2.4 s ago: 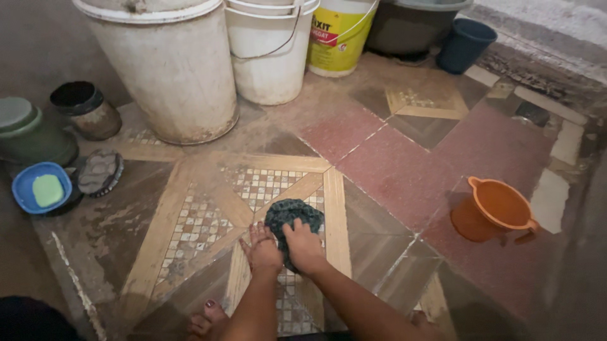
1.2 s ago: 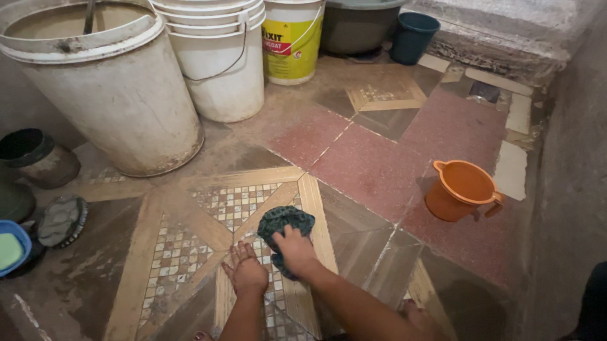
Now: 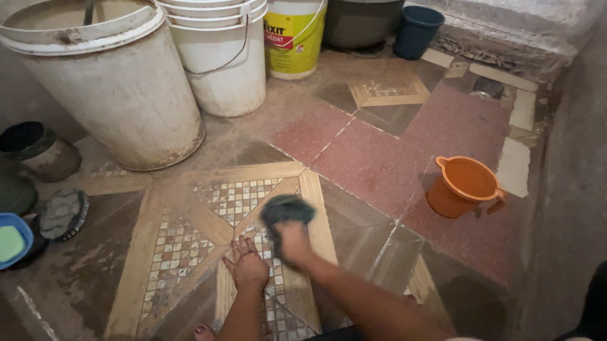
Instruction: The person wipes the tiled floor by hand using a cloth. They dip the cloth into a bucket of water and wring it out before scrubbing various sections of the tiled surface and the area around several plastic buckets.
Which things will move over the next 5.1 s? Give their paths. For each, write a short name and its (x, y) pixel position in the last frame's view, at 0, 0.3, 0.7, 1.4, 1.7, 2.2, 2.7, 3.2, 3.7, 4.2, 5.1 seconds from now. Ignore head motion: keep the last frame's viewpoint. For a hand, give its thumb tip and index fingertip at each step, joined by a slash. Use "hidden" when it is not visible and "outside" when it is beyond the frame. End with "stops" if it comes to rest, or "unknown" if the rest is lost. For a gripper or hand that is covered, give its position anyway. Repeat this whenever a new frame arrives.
dark green patterned cloth: (286, 218) (266, 231) (368, 208) (277, 235) (269, 231) (337, 213) (263, 234) (253, 227) (97, 292) (145, 288) (319, 227)
left hand: (265, 258)/(246, 238) (261, 258)/(246, 239) (264, 257)/(245, 236) (262, 259)/(245, 237) (262, 257)/(244, 233) (308, 233)/(301, 201) (290, 261)/(280, 221) (271, 245)/(263, 219) (137, 282)/(90, 281) (186, 269)/(159, 272) (289, 242)/(298, 214)
right hand: (280, 240)/(275, 226) (273, 248)/(266, 237) (379, 213)/(389, 199) (264, 257)/(260, 226) (280, 248)/(273, 220) (339, 219)/(340, 208) (280, 236)/(277, 235) (299, 231)/(297, 230) (308, 241)/(306, 243) (306, 243)/(306, 242) (308, 237)/(326, 206)

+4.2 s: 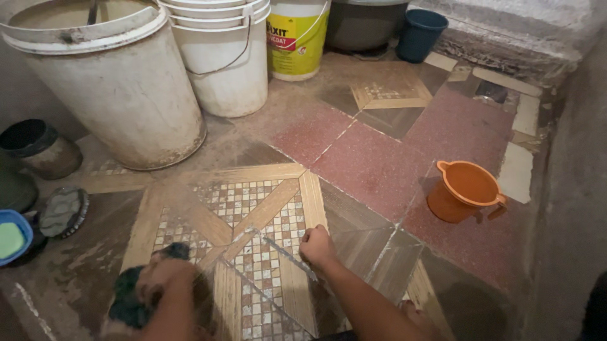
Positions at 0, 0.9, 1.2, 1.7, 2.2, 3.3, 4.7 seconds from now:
dark green patterned cloth: (140, 289) (317, 231) (316, 232) (288, 238) (283, 219) (177, 234) (309, 193)
left hand: (183, 270)/(155, 272) (286, 245)/(296, 217) (294, 249)/(297, 213) (289, 260)/(300, 224) (281, 232)/(286, 217) (200, 224)/(178, 222) (327, 206)/(331, 195)
right hand: (303, 246)/(304, 246) (306, 241)/(325, 209) (302, 244)/(316, 209) (292, 230)/(308, 214) (301, 228)/(314, 209) (308, 226)/(318, 212) (306, 219)/(313, 214)

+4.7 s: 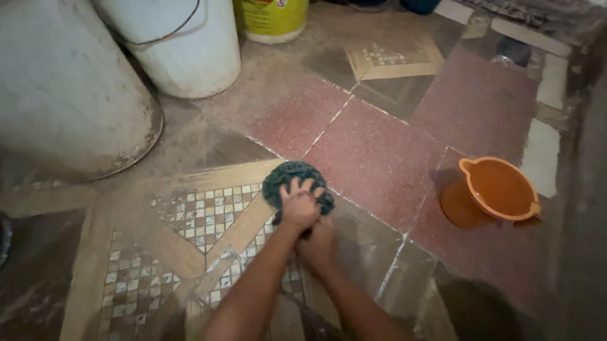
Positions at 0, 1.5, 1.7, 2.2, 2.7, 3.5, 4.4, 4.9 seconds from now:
dark green patterned cloth: (296, 189) (294, 240) (300, 245) (293, 239) (449, 222) (368, 236) (245, 249) (243, 247)
left hand: (318, 205)/(323, 191) (295, 263)/(288, 228) (285, 264)/(277, 230) (261, 268)/(245, 236) (256, 269)/(264, 236) (255, 251)/(255, 215) (259, 273)/(260, 232) (254, 250)/(260, 236)
right hand: (292, 229)/(301, 220) (300, 264)/(294, 233) (299, 263)/(273, 244) (301, 268)/(280, 255) (456, 221)/(463, 219) (335, 236)/(339, 224) (266, 286)/(270, 245) (271, 270)/(266, 245)

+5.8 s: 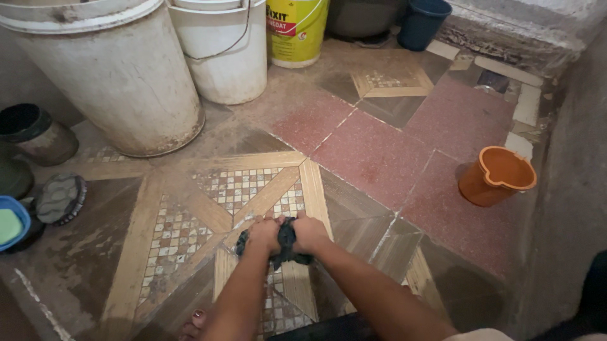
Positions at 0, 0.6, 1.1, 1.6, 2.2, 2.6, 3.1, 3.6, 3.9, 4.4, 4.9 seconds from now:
dark green patterned cloth: (279, 242) (279, 224) (335, 189) (379, 204) (274, 220) (274, 221) (277, 221) (275, 221) (274, 224) (239, 186) (290, 93)
orange plastic mug: (496, 176) (496, 176) (496, 176) (496, 176) (496, 176) (496, 176) (492, 169) (393, 172) (326, 175) (310, 182) (313, 188)
left hand: (274, 246)/(282, 220) (272, 239)/(269, 214) (255, 239)/(252, 209) (263, 232)/(259, 211) (263, 244)/(264, 208) (263, 244)/(265, 208) (267, 244)/(266, 212) (280, 244)/(282, 213) (278, 245)/(276, 214) (243, 180)/(238, 172) (281, 88)/(287, 93)
right hand: (292, 246)/(295, 229) (293, 243)/(271, 238) (336, 206)/(338, 185) (358, 219)/(361, 205) (340, 183)/(346, 171) (449, 161)/(474, 144) (473, 170)/(487, 174) (366, 182)/(372, 178) (303, 193)/(304, 192) (264, 192)/(280, 172) (290, 77)/(283, 86)

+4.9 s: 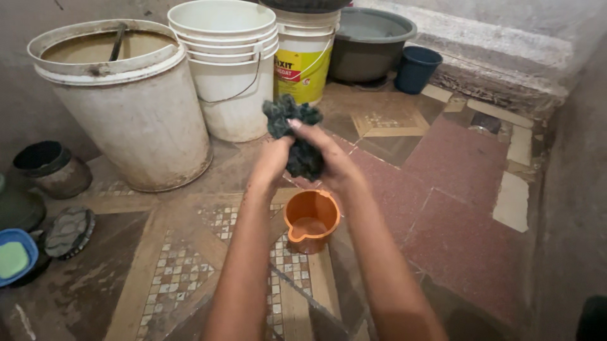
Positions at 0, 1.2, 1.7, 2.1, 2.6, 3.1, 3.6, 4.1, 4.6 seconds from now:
dark green patterned cloth: (298, 137) (311, 187) (297, 176) (289, 171) (302, 166) (297, 173) (332, 86) (315, 77) (325, 81)
left hand: (290, 132)/(295, 135) (307, 181)/(300, 141) (286, 151)/(290, 130) (259, 143)/(260, 131) (267, 145)/(256, 129) (260, 130)/(249, 117) (309, 49)/(296, 25) outside outside
right hand: (299, 126)/(292, 132) (313, 157)/(318, 124) (305, 199)/(306, 169) (321, 160)/(319, 138) (339, 146)/(353, 117) (370, 85)/(366, 104) outside outside outside

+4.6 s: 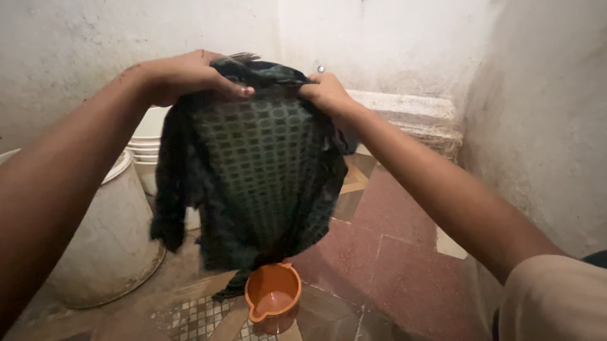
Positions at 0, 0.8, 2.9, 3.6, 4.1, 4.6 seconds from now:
dark green patterned cloth: (258, 166) (286, 142) (289, 122) (264, 137) (286, 143) (275, 159)
left hand: (247, 84)/(250, 84) (280, 9)/(296, 19) (268, 134)/(276, 120) (269, 32)/(268, 27) (216, 96)/(207, 96) (265, 147)/(259, 80)
right hand: (298, 91)/(297, 96) (275, 79)/(264, 26) unknown

